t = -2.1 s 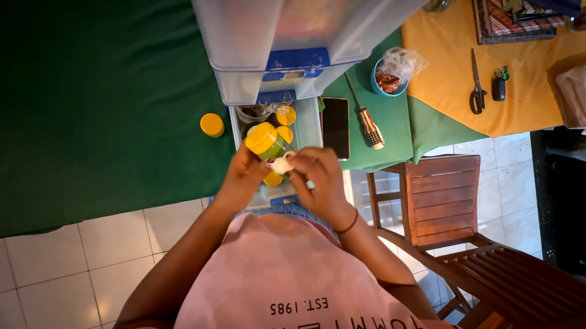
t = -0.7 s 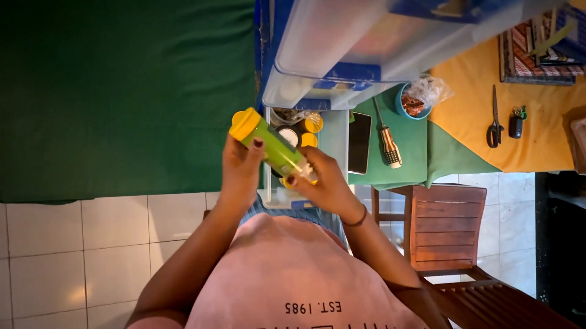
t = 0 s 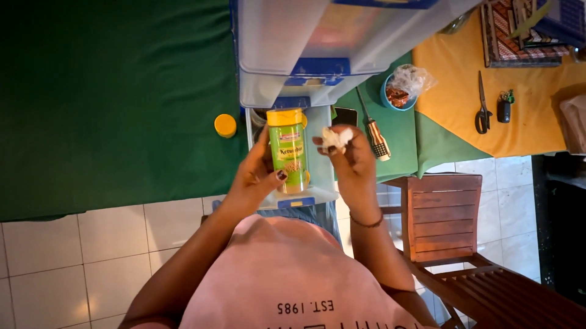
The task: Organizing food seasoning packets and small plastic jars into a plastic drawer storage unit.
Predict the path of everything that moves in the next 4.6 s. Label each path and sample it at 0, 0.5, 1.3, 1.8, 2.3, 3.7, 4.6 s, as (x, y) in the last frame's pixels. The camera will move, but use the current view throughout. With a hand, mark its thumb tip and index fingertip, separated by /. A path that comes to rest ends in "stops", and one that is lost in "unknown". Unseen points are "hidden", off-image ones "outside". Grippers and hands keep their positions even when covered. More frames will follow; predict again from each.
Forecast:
white tissue: (335, 139) (299, 165) (328, 151) (310, 147) (315, 149) (311, 154) (310, 157)
tall green-label spice jar with yellow lid: (288, 152) (288, 144) (269, 142) (214, 152) (239, 142) stops
short green-label spice jar with yellow lid: (225, 126) (225, 126) (225, 126) (225, 126) (225, 126) (278, 155) (271, 155)
left hand: (284, 173)/(272, 122) (268, 158)/(270, 123) (246, 155)/(248, 125) (221, 163)/(207, 142) (216, 154)/(210, 126) (297, 182)/(270, 128) (286, 178)/(265, 130)
right hand: (332, 148)/(333, 130) (308, 163)/(298, 155) (331, 159)/(327, 145) (315, 153)/(305, 138) (319, 155)/(310, 140) (307, 159)/(304, 146) (310, 164)/(308, 146)

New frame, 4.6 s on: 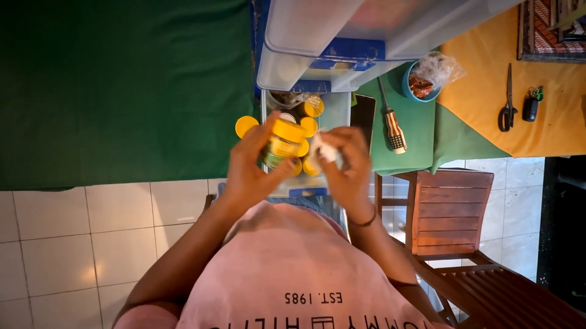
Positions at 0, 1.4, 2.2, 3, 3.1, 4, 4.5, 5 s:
white tissue: (323, 149) (324, 160) (344, 121) (352, 129) (350, 131) (320, 130) (313, 137) (319, 141)
short green-label spice jar with yellow lid: (283, 145) (228, 113) stops
red-label spice jar with yellow lid: (311, 166) (316, 158) (301, 142) (314, 152) (314, 153) (285, 145) (236, 134) (231, 144)
left hand: (296, 169)/(278, 117) (252, 138)/(231, 97) (308, 160)/(295, 125) (309, 186)/(310, 121) (309, 185)/(310, 120) (286, 169)/(284, 117) (253, 154)/(237, 117) (235, 157)/(223, 134)
right hand: (323, 156)/(322, 138) (320, 166)/(327, 153) (345, 136)/(349, 104) (358, 138)/(365, 123) (358, 138)/(362, 125) (331, 141)/(332, 128) (316, 142)/(315, 134) (306, 158)/(304, 146)

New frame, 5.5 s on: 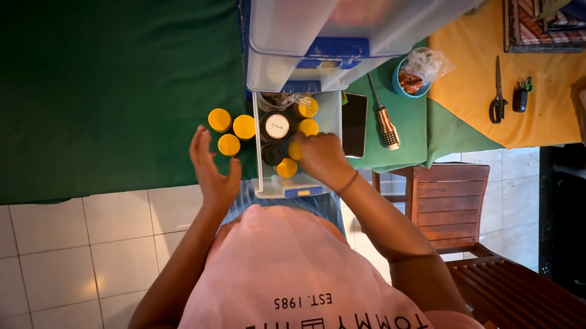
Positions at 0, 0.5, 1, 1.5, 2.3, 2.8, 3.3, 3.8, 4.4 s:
white tissue: (320, 148) (328, 153) (333, 126) (325, 137) (320, 132) (319, 139) (311, 134) (302, 127) (297, 138)
red-label spice jar with yellow lid: (297, 149) (297, 163) (295, 154) (291, 150) (297, 155) (299, 159) (298, 156) (311, 149) (270, 147)
left hand: (233, 160)/(203, 129) (293, 184)/(291, 140) (302, 182)/(286, 130) (302, 178)/(282, 127) (301, 180)/(285, 133) (294, 180)/(297, 142) (296, 176)/(287, 136) (305, 182)/(285, 135) (282, 167)/(271, 134)
right hand: (305, 154)/(304, 144) (311, 163)/(313, 148) (344, 134)/(333, 112) (334, 142)/(335, 131) (331, 140)/(321, 128) (317, 154)/(315, 133) (315, 148)/(310, 128) (336, 128)/(315, 126) (302, 138)/(302, 134)

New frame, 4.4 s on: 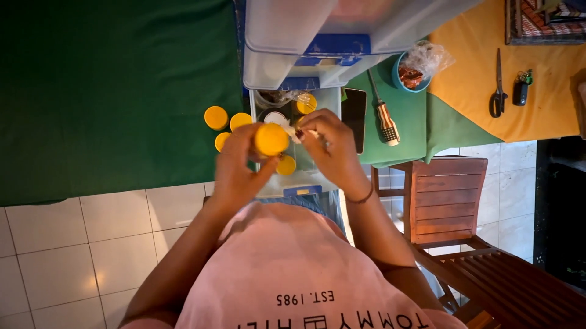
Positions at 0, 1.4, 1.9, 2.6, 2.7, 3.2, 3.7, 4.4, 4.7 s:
white tissue: (297, 133) (319, 158) (330, 127) (341, 138) (339, 137) (332, 134) (326, 136) (319, 128) (333, 131)
red-label spice jar with yellow lid: (269, 143) (203, 142) stops
red-label spice jar with yellow lid: (286, 165) (301, 149) (293, 142) (295, 144) (295, 144) (289, 142) (287, 142) (289, 144) (308, 149)
left hand: (281, 163)/(270, 130) (299, 174)/(292, 138) (272, 146)/(303, 148) (273, 148)/(304, 149) (274, 148)/(304, 150) (302, 167)/(279, 130) (302, 167)/(277, 132) (299, 167)/(278, 133) (309, 183)/(283, 134)
right hand: (302, 134)/(302, 129) (324, 134)/(309, 126) (336, 136)/(332, 119) (335, 139)/(343, 132) (335, 139)/(341, 132) (335, 136)/(336, 129) (345, 131)/(331, 128) (327, 140)/(324, 125) (331, 145)/(330, 126)

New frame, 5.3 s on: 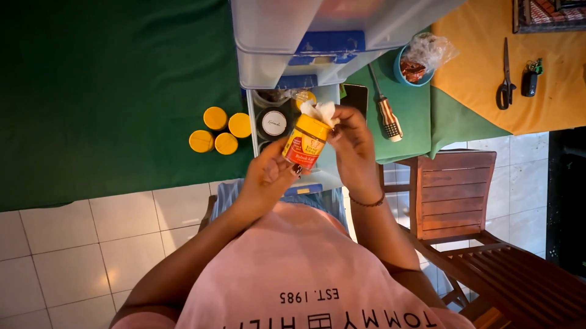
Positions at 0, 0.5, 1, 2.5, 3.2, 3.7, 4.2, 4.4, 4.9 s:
white tissue: (320, 112) (340, 119) (334, 113) (325, 184) (338, 185) (319, 169) (315, 165) (320, 165) (322, 156)
red-label spice jar with yellow lid: (306, 142) (307, 142) (301, 138) (300, 154) (304, 156) (299, 143) (297, 140) stops
left hand: (296, 171)/(296, 136) (296, 175)/(297, 134) (293, 170)/(296, 130) (290, 176)/(290, 135) (290, 180)/(298, 136) (288, 166)/(294, 137) (287, 157)/(296, 138) stops
right hand: (332, 130)/(329, 113) (342, 127)/(348, 113) (338, 136)/(342, 110) (321, 153)/(310, 130) (335, 143)/(315, 134) (315, 139)/(313, 117) (313, 134)/(308, 121) (318, 134)/(315, 115) (300, 161)/(319, 116)

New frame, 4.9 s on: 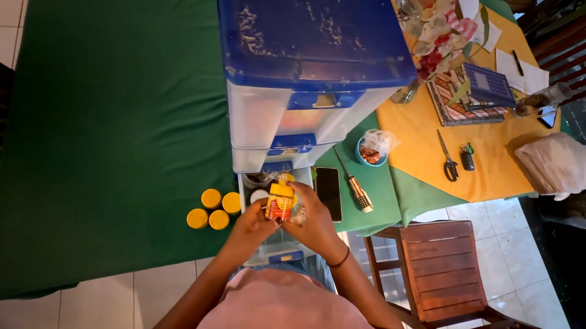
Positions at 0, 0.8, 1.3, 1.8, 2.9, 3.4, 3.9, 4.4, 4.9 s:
white tissue: (299, 216) (307, 217) (281, 211) (285, 205) (286, 208) (289, 202) (292, 202) (292, 201) (288, 205)
red-label spice jar with yellow lid: (280, 203) (268, 211) (274, 215) (278, 216) (277, 216) (279, 213) (279, 214) (276, 211) (265, 202)
left hand: (274, 222)/(275, 200) (273, 221)/(267, 190) (279, 233)/(256, 187) (280, 231)/(253, 189) (274, 229)/(270, 193) (281, 229)/(271, 192) (278, 227)/(276, 194) (283, 226)/(270, 196) (265, 208)/(263, 191)
right hand: (282, 222)/(291, 184) (300, 207)/(301, 200) (280, 218)/(274, 191) (290, 207)/(278, 194) (285, 216)/(279, 192) (292, 207)/(282, 192) (296, 205)/(282, 192) (299, 202)/(298, 196) (300, 211)/(290, 198)

